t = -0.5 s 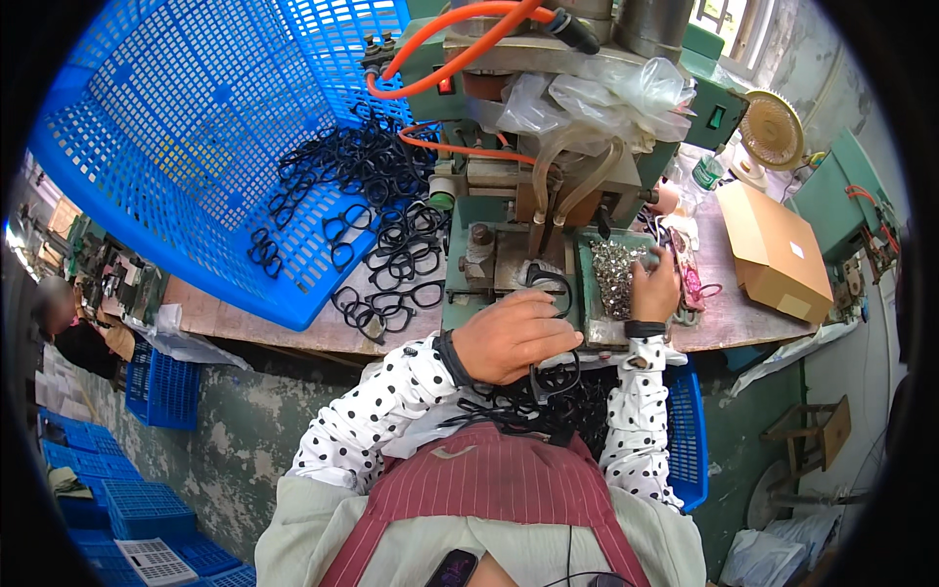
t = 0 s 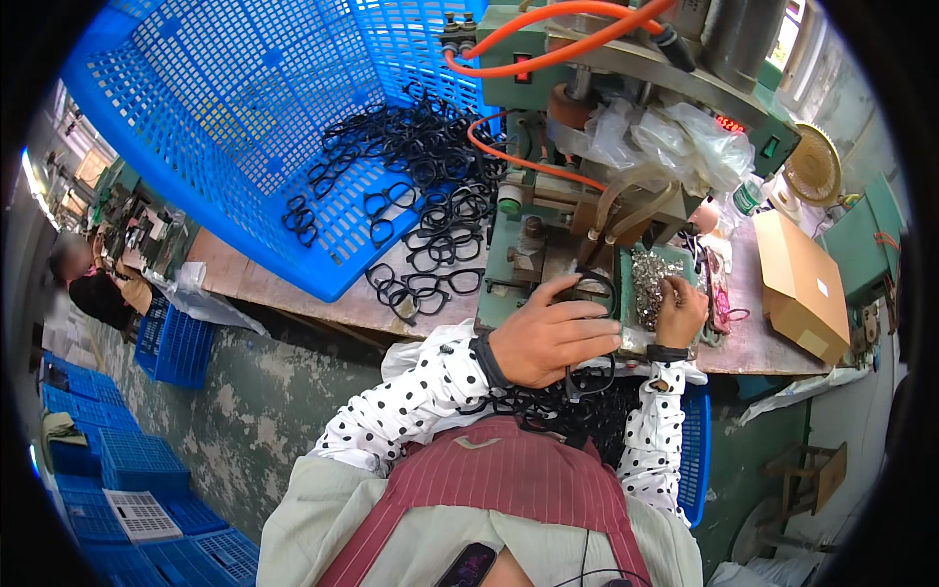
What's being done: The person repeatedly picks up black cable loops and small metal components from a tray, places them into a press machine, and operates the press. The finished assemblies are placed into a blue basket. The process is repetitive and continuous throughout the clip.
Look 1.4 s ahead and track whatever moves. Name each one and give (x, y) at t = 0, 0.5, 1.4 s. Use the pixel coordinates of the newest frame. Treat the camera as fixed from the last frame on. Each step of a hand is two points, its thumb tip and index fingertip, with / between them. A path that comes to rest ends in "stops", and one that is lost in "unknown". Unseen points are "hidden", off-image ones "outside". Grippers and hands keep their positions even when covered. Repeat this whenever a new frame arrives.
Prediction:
black eyeglass frame: (392, 292) (400, 289) (448, 235)
small metal hinge: hidden (671, 277) (588, 272)
left hand: (573, 358)/(611, 340) (420, 303)/(417, 292) (455, 226)/(459, 223)
right hand: (665, 283)/(669, 281) (669, 284)/(674, 281) (594, 275)/(620, 250)

